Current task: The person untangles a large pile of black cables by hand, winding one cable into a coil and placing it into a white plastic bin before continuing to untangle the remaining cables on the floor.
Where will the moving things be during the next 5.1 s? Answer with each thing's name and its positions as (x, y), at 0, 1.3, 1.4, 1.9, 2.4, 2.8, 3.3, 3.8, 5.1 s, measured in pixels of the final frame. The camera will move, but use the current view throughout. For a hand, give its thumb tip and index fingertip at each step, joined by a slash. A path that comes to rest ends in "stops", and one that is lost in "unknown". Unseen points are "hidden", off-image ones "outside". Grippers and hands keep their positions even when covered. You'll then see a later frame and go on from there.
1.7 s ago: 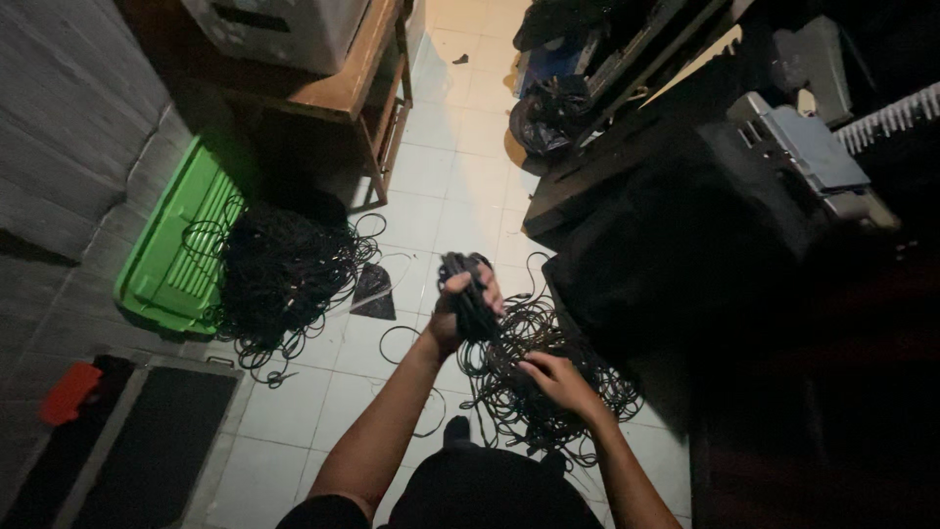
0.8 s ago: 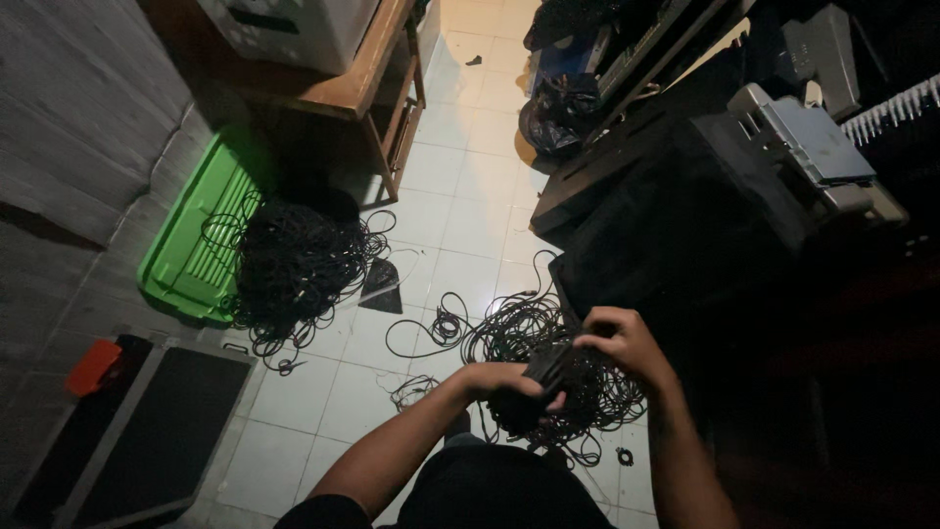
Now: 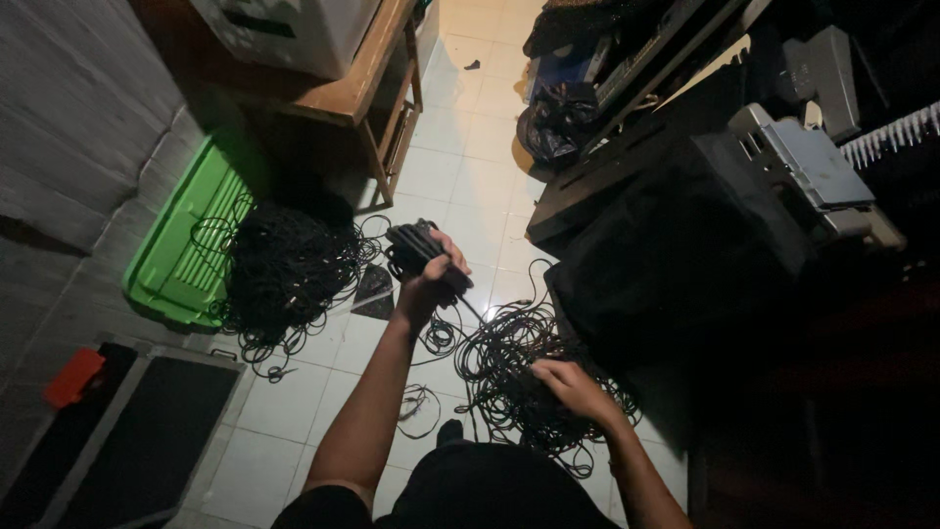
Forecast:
black cable with silver connectors: (423, 260) (460, 268) (433, 259) (503, 323) (516, 329) (515, 344) (514, 335) (525, 303) (510, 297)
left hand: (450, 262)/(448, 249) (456, 257)/(480, 265) (455, 247)/(469, 250) (528, 319)/(528, 341) (512, 301)/(540, 332) (486, 310)/(514, 345) (501, 294)/(534, 318) (527, 309)/(524, 301) (503, 290)/(507, 291)
right hand: (536, 371)/(532, 373) (513, 360)/(511, 366) (509, 371)/(524, 378) (582, 344)/(568, 320) (550, 315)/(543, 295) (536, 334)/(529, 310) (531, 317)/(535, 301) (555, 287)/(554, 276) (534, 306)/(537, 292)

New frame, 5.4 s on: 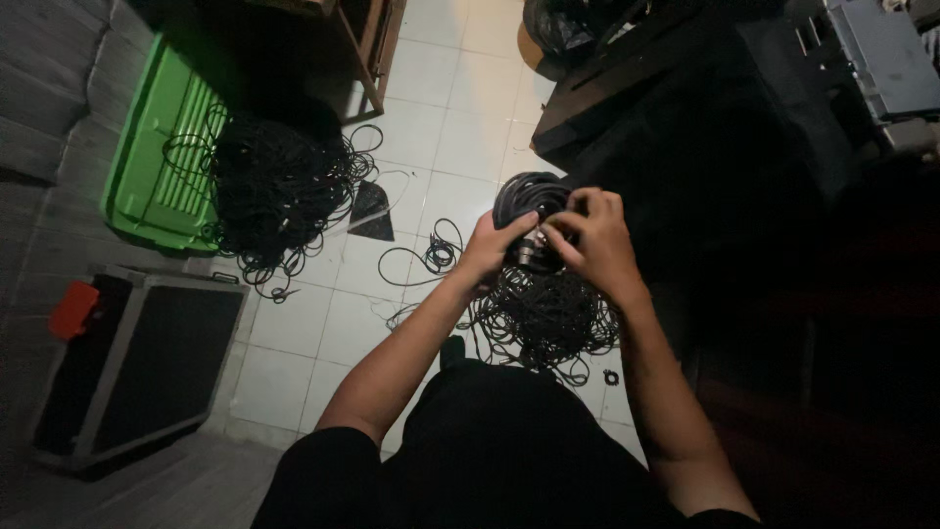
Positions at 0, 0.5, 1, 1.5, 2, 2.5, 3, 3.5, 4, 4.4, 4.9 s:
black cable with silver connectors: (535, 220) (542, 220) (538, 221) (540, 223) (543, 229) (545, 231) (521, 223) (491, 235) (464, 186) (461, 122) (459, 19)
left hand: (531, 215)/(536, 211) (529, 219)/(535, 213) (531, 226)/(522, 202) (526, 226)/(531, 203) (528, 225)/(534, 207) (529, 219)/(536, 209) (509, 217)/(512, 208) (475, 226)/(481, 221) (454, 186)/(454, 168) (450, 123)/(452, 115) (458, 24)/(427, 18)
right hand: (552, 230)/(555, 219) (552, 222)/(556, 197) (550, 229)/(559, 188) (585, 210)/(565, 209) (571, 222)/(558, 207) (598, 210)/(582, 207) (591, 215)/(570, 208) (516, 243)/(518, 212) (496, 188)/(495, 156) (478, 126)/(478, 86) (473, 16)/outside

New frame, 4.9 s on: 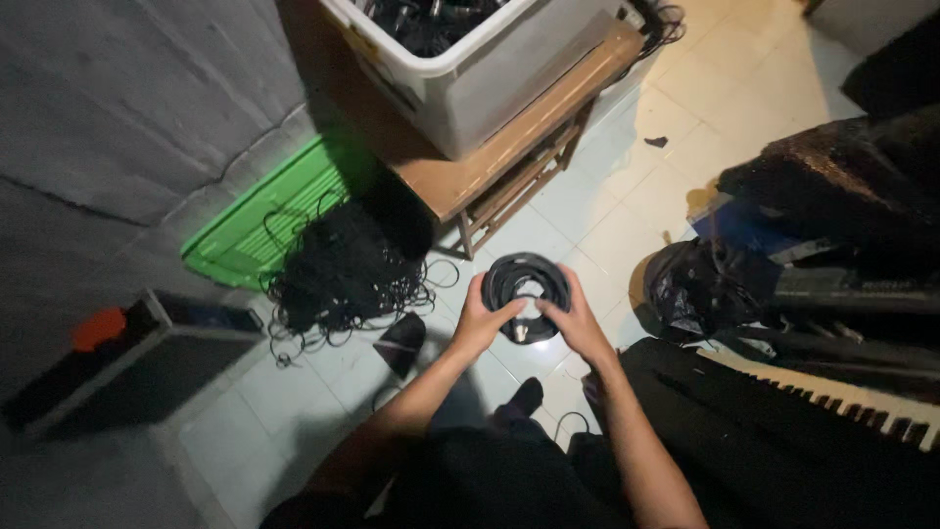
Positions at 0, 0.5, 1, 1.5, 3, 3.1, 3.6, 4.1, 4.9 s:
black cable with silver connectors: (526, 295) (544, 204) (527, 116) (482, 63) hidden hidden hidden hidden hidden
left hand: (521, 302)/(501, 275) (543, 203)/(518, 172) (513, 127)/(484, 82) (454, 93)/(428, 48) (394, 177)/(388, 164) (390, 171)/(385, 157) (391, 121)/(396, 117) (409, 169)/(422, 171) (525, 231)/(535, 241)
right hand: (539, 303)/(554, 266) (561, 203)/(570, 179) (549, 124)/(554, 86) (504, 67)/(502, 26) (440, 168)/(435, 162) (445, 182)/(441, 177) (452, 206)/(455, 198) (415, 274)/(426, 280) (459, 296)/(459, 310)

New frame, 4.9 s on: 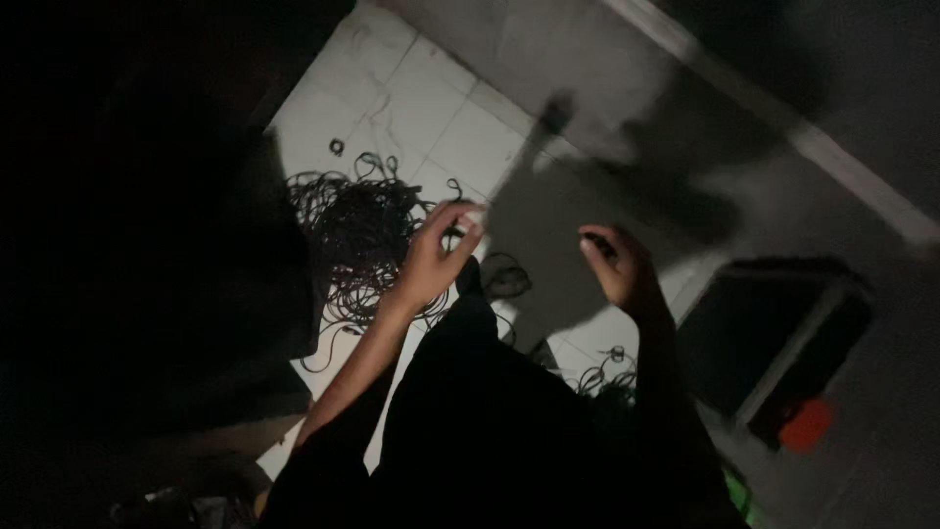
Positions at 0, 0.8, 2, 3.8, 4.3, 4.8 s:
black cable with purple connector: hidden hidden hidden hidden (273, 10) outside
left hand: (479, 236)/(482, 214) outside outside (289, 119)/(282, 117) outside outside
right hand: (588, 249)/(584, 238) outside outside (270, 98)/(269, 99) (286, 2)/(289, 6) outside

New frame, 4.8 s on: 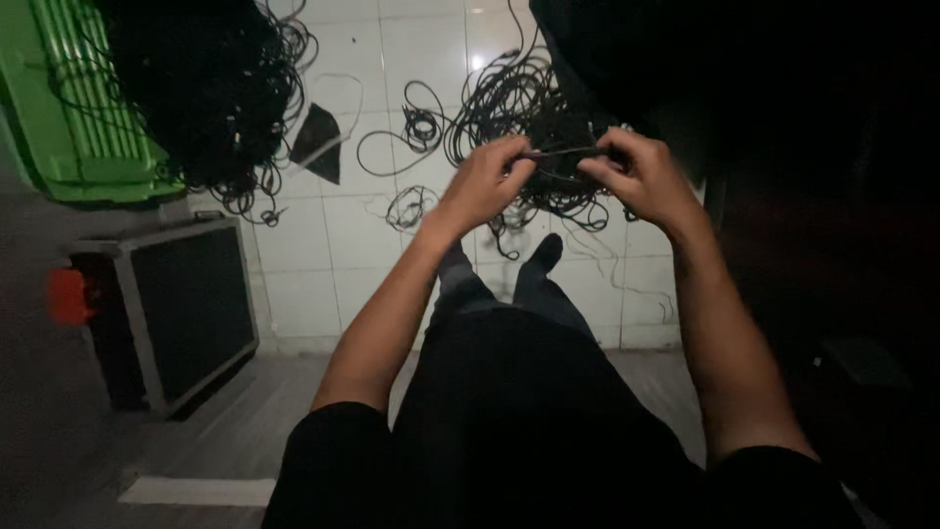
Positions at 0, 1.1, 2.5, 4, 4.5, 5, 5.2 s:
black cable with purple connector: (566, 151) (582, 86) (490, 130) (603, 102) (569, 97) (534, 133) (535, 128)
left hand: (528, 169)/(528, 165) (494, 144)/(489, 162) (479, 98)/(488, 107) (574, 129)/(585, 134) (477, 128)/(467, 124) (370, 52)/(415, 88) (408, 76)/(395, 104)
right hand: (586, 168)/(598, 164) (680, 156)/(691, 129) (536, 158)/(533, 144) (607, 100)/(628, 85) (657, 76)/(637, 80) (653, 223)/(618, 178) (651, 183)/(635, 147)

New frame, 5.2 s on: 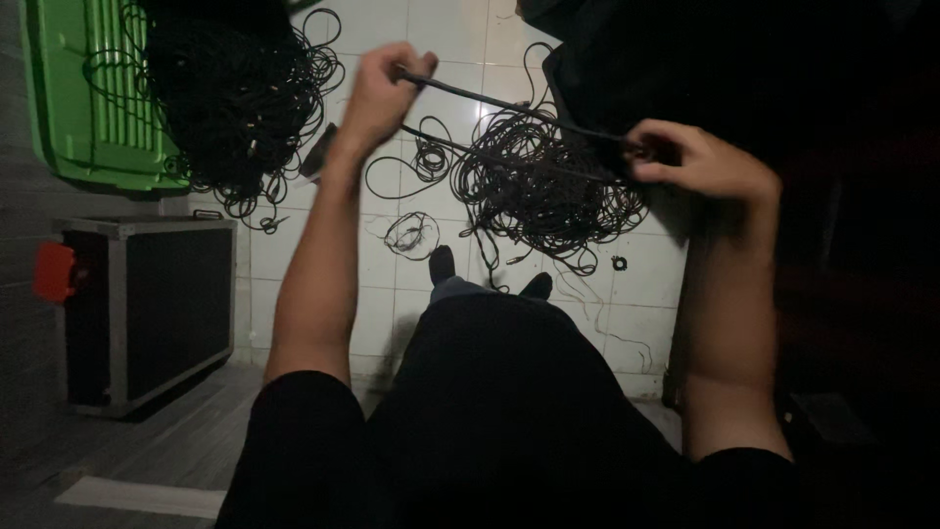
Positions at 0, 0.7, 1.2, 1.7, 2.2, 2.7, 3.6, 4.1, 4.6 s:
black cable with purple connector: (536, 123) (555, 141) (533, 103) (603, 119) (640, 91) (559, 110) (546, 99) (550, 116) (562, 126)
left hand: (435, 63)/(419, 90) (505, 110)/(477, 136) (397, 60)/(396, 86) (569, 143)/(589, 130) (565, 100)/(570, 95) (480, 91)/(473, 113) (464, 96)/(453, 100) (529, 114)/(528, 114) (564, 151)/(549, 145)
right hand: (631, 182)/(620, 154) (634, 166)/(616, 141) (638, 124)/(633, 116) (630, 129)/(624, 114) (681, 91)/(667, 78) (657, 133)/(649, 127) (657, 102)/(659, 123) (569, 128)/(564, 117) (578, 89)/(574, 94)

